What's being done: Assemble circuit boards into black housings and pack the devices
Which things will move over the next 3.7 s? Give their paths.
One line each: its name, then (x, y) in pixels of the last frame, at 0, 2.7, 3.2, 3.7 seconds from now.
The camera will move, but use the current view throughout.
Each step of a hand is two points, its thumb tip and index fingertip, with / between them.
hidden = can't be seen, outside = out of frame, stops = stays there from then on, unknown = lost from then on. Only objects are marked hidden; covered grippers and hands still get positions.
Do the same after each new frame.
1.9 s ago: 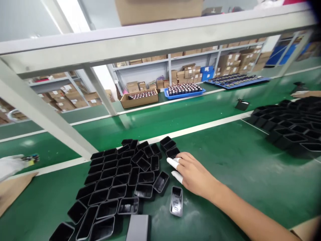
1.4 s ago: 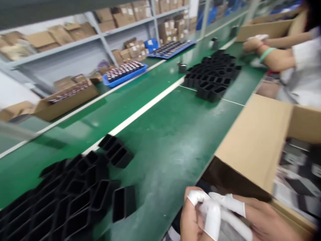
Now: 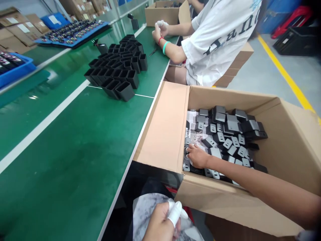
right hand: (187, 163)/(189, 159) (184, 137)/(184, 134) (191, 130)/(191, 129) (153, 182)/(146, 178)

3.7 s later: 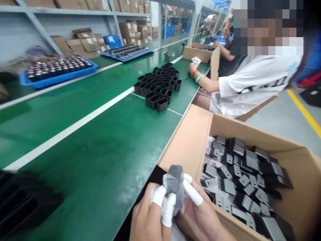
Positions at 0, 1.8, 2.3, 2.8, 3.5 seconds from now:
black plastic housing: (175, 184) hidden hidden hidden (31, 224)
black plastic housing: hidden hidden hidden (204, 181) (140, 195)
bunch of clear plastic wrappers: (168, 194) hidden hidden (190, 197) (128, 230)
right hand: (186, 183)/(177, 179) (213, 143)/(213, 142) (196, 164)/(195, 162) (213, 172)/(199, 178) (155, 182)/(142, 199)

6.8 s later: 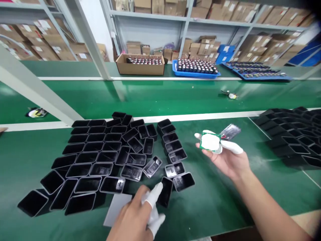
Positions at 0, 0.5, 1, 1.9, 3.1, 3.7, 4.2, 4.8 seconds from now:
black plastic housing: (166, 191) (171, 194) (193, 193) (213, 179) (209, 183) (210, 183) (212, 186) (219, 189)
circuit board with wired black cover: (211, 142) (214, 161) (221, 161) (244, 178) (210, 181) (209, 180) (208, 181) (209, 172)
bunch of clear plastic wrappers: hidden (160, 207) (177, 199) (189, 177) (192, 179) (192, 179) (193, 181) (198, 186)
right hand: (218, 141)/(208, 134) (227, 158)/(210, 152) (238, 161)/(225, 151) (318, 213)/(293, 163) (237, 214)/(251, 180) (232, 216)/(244, 179) (225, 212)/(235, 171) (224, 188)/(218, 176)

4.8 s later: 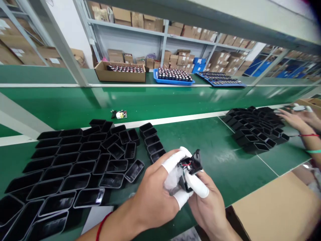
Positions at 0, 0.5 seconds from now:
left hand: (190, 188)/(186, 153) (185, 183)/(183, 152)
right hand: (189, 175)/(185, 167) (183, 168)/(176, 159)

